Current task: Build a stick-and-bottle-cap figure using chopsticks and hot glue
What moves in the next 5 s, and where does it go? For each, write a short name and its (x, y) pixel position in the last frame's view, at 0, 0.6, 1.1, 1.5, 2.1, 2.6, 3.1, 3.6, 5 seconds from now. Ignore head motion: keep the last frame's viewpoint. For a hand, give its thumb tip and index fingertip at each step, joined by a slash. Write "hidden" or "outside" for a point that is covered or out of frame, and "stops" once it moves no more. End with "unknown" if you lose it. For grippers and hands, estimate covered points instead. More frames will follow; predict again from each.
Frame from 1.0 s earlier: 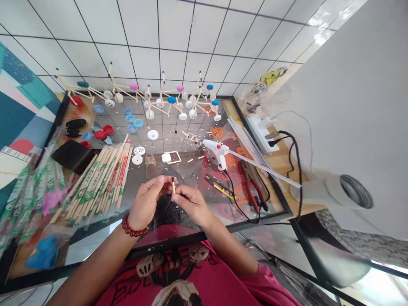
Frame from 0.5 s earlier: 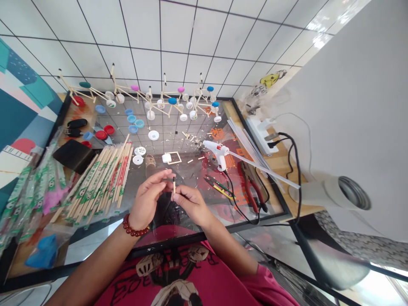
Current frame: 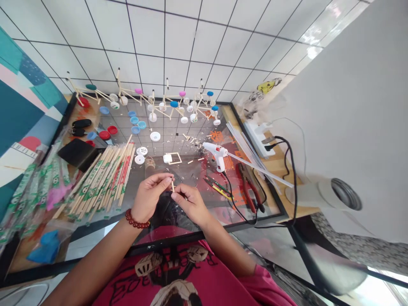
short wooden stick with dark tip: (173, 185) (172, 183) (176, 177) (171, 184) (174, 184) (174, 187) (174, 185) (172, 183) (165, 208)
left hand: (174, 179)/(171, 178) (159, 172)/(158, 180) (177, 182)/(169, 181) (177, 184)/(174, 184) (179, 192)/(177, 190) (181, 194)/(178, 189) (183, 195)/(179, 189) (154, 168)/(151, 173) (180, 184)/(169, 191)
right hand: (170, 194)/(176, 201) (171, 191)/(176, 197) (171, 185)/(177, 191) (181, 176)/(178, 176) (177, 182)/(173, 180) (179, 179)/(172, 172) (178, 182)/(172, 171) (179, 185)/(180, 178) (170, 179)/(170, 179)

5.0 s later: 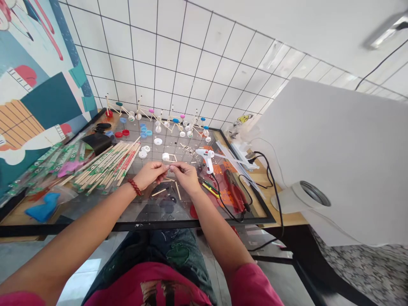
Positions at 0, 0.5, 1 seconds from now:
left hand: (174, 167)/(165, 175) (144, 150)/(142, 151) (150, 149)/(149, 149)
right hand: (166, 166)/(167, 168) (171, 166)/(174, 176) (160, 173)/(162, 177)

